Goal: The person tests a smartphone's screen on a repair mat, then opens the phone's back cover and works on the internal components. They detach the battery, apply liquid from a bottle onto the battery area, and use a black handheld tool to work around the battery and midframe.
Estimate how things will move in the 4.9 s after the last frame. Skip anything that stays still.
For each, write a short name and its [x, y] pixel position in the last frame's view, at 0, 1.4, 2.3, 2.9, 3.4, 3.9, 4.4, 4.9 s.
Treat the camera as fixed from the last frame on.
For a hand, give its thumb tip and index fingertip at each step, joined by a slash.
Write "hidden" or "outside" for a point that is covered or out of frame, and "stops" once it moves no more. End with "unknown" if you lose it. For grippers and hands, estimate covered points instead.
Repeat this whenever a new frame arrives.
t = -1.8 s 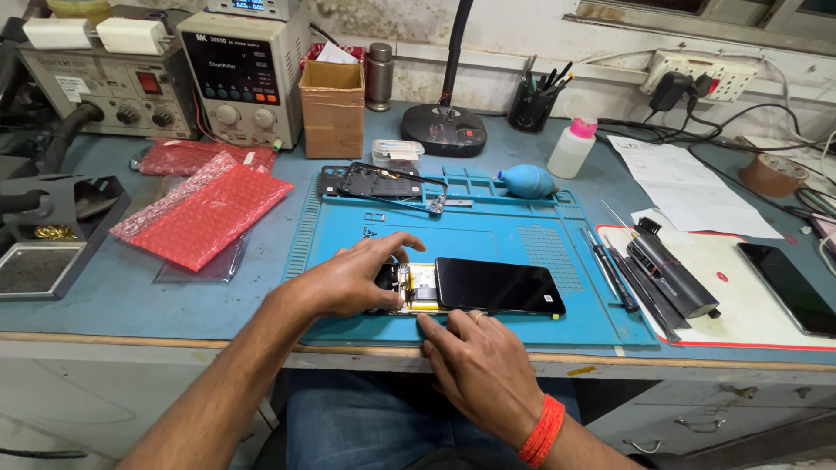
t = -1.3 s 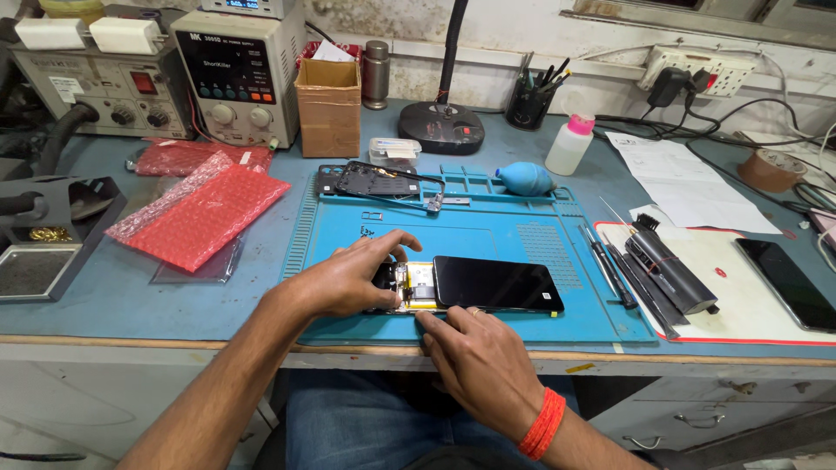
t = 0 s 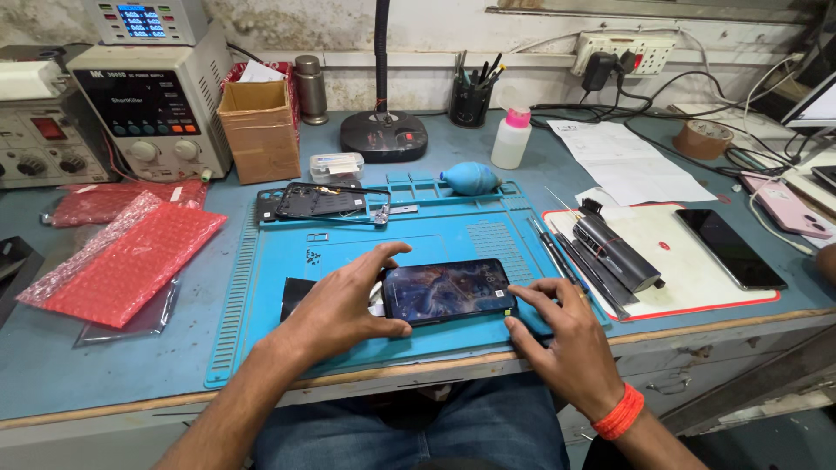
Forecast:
left hand: [407, 340]/[410, 247] [403, 346]/[404, 250] [409, 349]/[408, 254] [404, 351]/[402, 256] [393, 356]/[393, 258] stops
right hand: [510, 323]/[514, 289] [492, 331]/[491, 303] [427, 382]/[431, 314] [435, 369]/[438, 302] [469, 335]/[510, 269] [448, 369]/[462, 292] [420, 342]/[427, 287] [422, 349]/[424, 299]

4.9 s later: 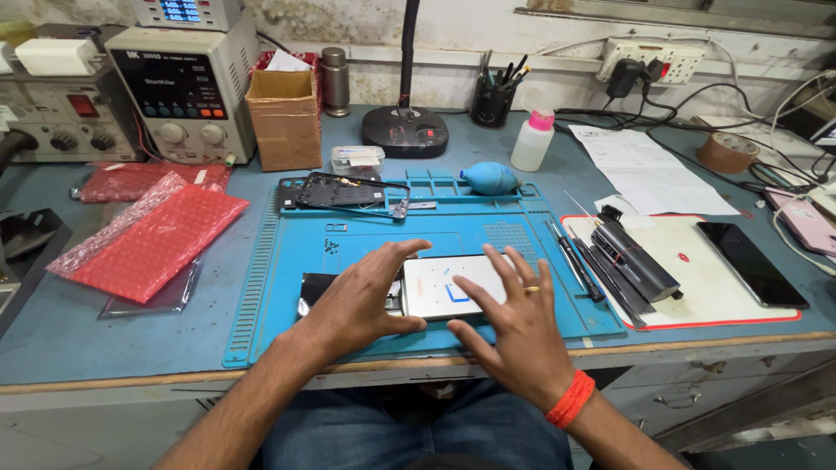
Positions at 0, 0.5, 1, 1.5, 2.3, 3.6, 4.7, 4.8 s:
left hand: [421, 331]/[426, 241] [424, 329]/[427, 243] [417, 332]/[422, 244] [416, 333]/[421, 244] [415, 333]/[422, 242] [416, 334]/[423, 244] [420, 330]/[416, 276] [420, 331]/[412, 286]
right hand: [451, 328]/[455, 282] [437, 322]/[443, 266] [435, 342]/[434, 321] [460, 318]/[464, 278] [446, 335]/[445, 298] [459, 327]/[459, 309] [480, 310]/[493, 259] [493, 302]/[507, 254]

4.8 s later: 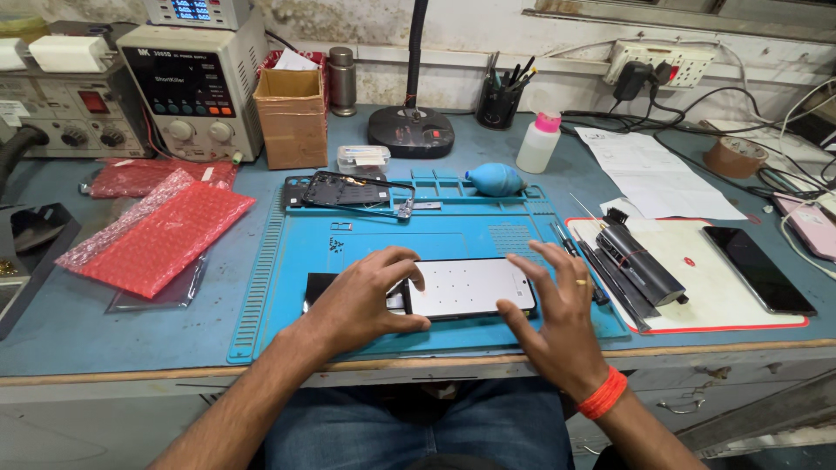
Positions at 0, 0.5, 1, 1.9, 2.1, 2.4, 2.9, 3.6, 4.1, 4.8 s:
left hand: [424, 330]/[417, 285] [424, 329]/[428, 274] [424, 333]/[439, 266] [467, 348]/[472, 265] [465, 348]/[470, 273] [461, 363]/[469, 292] [458, 340]/[457, 261] [462, 360]/[463, 306] [453, 325]/[448, 263] [448, 350]/[443, 305]
right hand: [497, 303]/[511, 256] [508, 326]/[523, 231] [515, 325]/[540, 232] [513, 328]/[536, 236] stops

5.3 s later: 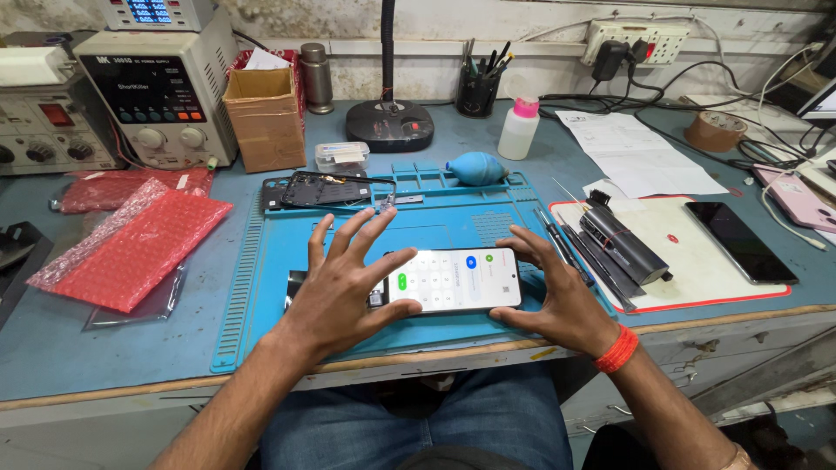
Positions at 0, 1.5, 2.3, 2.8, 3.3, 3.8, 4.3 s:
left hand: [421, 313]/[412, 259] [425, 348]/[420, 309] [444, 356]/[444, 290] [444, 352]/[442, 280] [432, 340]/[433, 283] [430, 342]/[429, 298] [422, 328]/[426, 280]

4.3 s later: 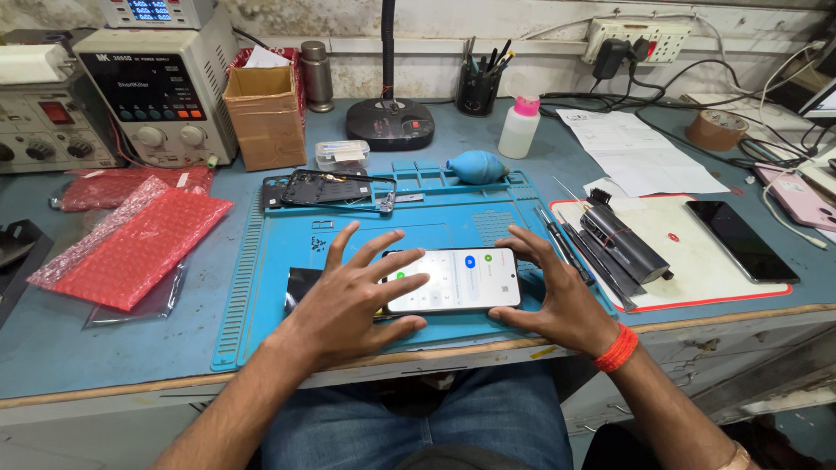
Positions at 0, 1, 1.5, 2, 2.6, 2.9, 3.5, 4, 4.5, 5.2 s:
smartphone display assembly: [453, 279] [452, 279] [453, 278] [452, 279] [453, 280] [452, 279] [453, 280] [450, 281] [444, 280] [430, 287]
opened smartphone body with black flap: hidden hidden hidden hidden hidden hidden hidden hidden [369, 297] [346, 296]
left hand: [422, 328]/[426, 280] [413, 325]/[409, 303] [410, 310]/[412, 282] [418, 326]/[424, 288] [423, 331]/[428, 283] [429, 337]/[434, 280] [434, 345]/[442, 284] [420, 333]/[426, 278] [354, 340]/[360, 246] [325, 340]/[317, 243]
right hand: [493, 318]/[510, 226] [493, 318]/[509, 225] [494, 317]/[511, 224] [494, 317]/[511, 225] [494, 317]/[511, 226] [492, 317]/[509, 224] [493, 317]/[510, 226] [490, 315]/[502, 230] [485, 309]/[482, 231] [353, 270]/[341, 268]

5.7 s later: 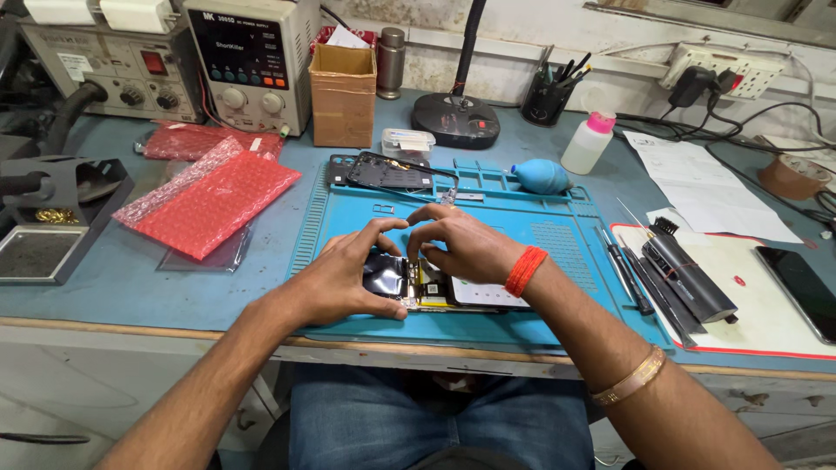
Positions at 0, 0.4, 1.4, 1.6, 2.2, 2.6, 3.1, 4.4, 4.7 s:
smartphone display assembly: [504, 289] [504, 289] [504, 289] [504, 289] [504, 289] [504, 289] [517, 284] [491, 254] [493, 266]
opened smartphone body with black flap: [431, 285] [432, 284] [455, 286] [453, 286] [450, 290] [451, 289] [455, 278] [476, 297] [476, 297]
left hand: [403, 319]/[406, 224] [403, 319]/[405, 221] [426, 318]/[419, 226] [422, 317]/[415, 230] [420, 318]/[413, 231] [418, 317]/[411, 224] [434, 283]/[428, 243] [513, 242]/[510, 215] [510, 246]/[494, 200]
right hand: [422, 257]/[414, 260] [424, 255]/[413, 261] [427, 255]/[423, 256] [441, 272]/[430, 277] [439, 280]/[431, 288] [426, 277]/[428, 283] [548, 321]/[511, 252] [554, 249]/[506, 260] [580, 245]/[567, 230]

